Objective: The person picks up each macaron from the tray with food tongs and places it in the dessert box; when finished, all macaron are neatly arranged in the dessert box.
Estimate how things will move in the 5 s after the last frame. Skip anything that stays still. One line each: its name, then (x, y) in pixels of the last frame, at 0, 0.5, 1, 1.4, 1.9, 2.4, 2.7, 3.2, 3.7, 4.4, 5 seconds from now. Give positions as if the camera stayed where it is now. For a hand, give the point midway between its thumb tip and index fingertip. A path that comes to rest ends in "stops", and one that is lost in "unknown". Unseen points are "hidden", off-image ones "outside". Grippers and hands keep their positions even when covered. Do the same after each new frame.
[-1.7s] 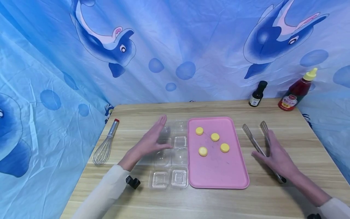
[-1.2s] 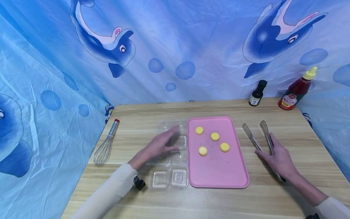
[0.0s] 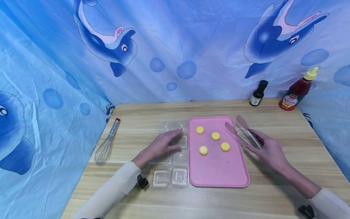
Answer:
metal food tongs: (249, 139) (229, 139) (221, 138) (218, 137) (218, 137) (214, 135) (209, 139) (203, 140) (201, 140) (201, 140) (205, 138)
yellow macaron: (200, 130) (200, 130) (200, 130) (200, 130) (200, 129) (194, 130) (188, 135) (183, 139) stops
right hand: (247, 139) (226, 140) (216, 139) (214, 137) (214, 137) (210, 136) (205, 140) (197, 143) (196, 142) (195, 142) (198, 139)

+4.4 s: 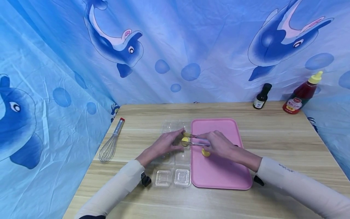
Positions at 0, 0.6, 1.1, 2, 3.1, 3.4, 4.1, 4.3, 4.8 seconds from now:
metal food tongs: (203, 141) (208, 139) (221, 136) (241, 142) (240, 143) (240, 143) (234, 139) (229, 139) (205, 139)
yellow macaron: (218, 137) (218, 137) (218, 137) (218, 137) (218, 138) (218, 138) (213, 135) (207, 135) (184, 138)
left hand: (181, 140) (183, 140) (175, 136) (163, 139) stops
right hand: (198, 143) (201, 140) (215, 137) (237, 145) (234, 146) (234, 146) (230, 142) (224, 141) (199, 141)

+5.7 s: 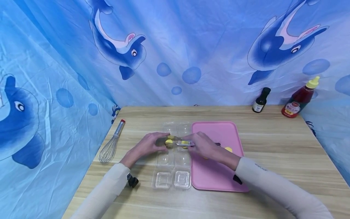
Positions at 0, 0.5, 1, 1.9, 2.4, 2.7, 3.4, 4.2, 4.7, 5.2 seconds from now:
metal food tongs: (188, 143) (187, 143) (187, 142) (205, 140) (224, 150) (229, 156) (230, 157) (230, 158) (226, 161) (219, 174)
yellow macaron: (206, 154) (206, 154) (206, 154) (206, 154) (206, 154) (206, 154) (206, 154) (205, 156) (200, 160) (191, 174)
left hand: (165, 143) (165, 143) (165, 143) (166, 142) (173, 152) (177, 163) (178, 178) (179, 181) stops
right hand: (181, 145) (179, 144) (179, 144) (198, 141) (219, 152) (222, 158) (225, 161) (224, 162) (221, 165) (213, 178)

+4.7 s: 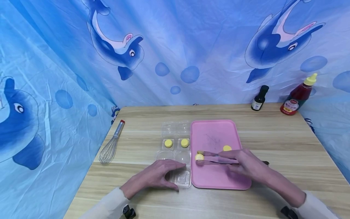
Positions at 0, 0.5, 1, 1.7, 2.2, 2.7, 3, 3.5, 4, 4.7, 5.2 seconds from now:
metal food tongs: (225, 159) (218, 172) (209, 176) (208, 177) (207, 176) (204, 177) (204, 176) (204, 177) (217, 170) (247, 153) (253, 153)
yellow macaron: (200, 158) (190, 173) (182, 177) stops
left hand: (178, 180) (178, 180) (178, 180) (178, 180) (179, 180) (179, 180) (179, 180) (179, 180) (179, 179) (165, 169) (158, 176)
right hand: (220, 163) (212, 176) (203, 182) (202, 182) (199, 183) (194, 182) (194, 184) (197, 179) (210, 175) (240, 156) (246, 156)

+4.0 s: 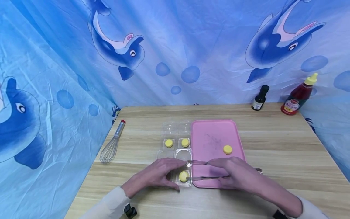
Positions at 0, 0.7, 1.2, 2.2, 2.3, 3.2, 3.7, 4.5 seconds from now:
metal food tongs: (217, 170) (247, 153) (254, 153) (254, 154) (253, 154) (218, 163) (196, 171) (187, 170)
yellow macaron: (227, 149) (227, 149) (227, 149) (227, 148) (227, 147) (189, 163) (171, 175) (163, 176)
left hand: (180, 179) (166, 169) (159, 175) (160, 179) stops
right hand: (211, 175) (240, 156) (247, 155) (249, 156) (248, 156) (212, 166) (190, 176) (179, 175)

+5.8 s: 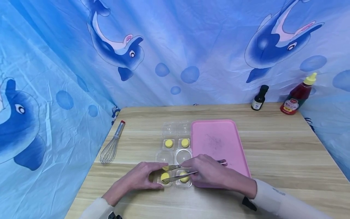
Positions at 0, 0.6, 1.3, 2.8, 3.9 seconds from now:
metal food tongs: (189, 170) (211, 154) (253, 138) (265, 150) (265, 150)
right hand: (183, 174) (205, 157) (250, 139) (246, 133) (190, 125)

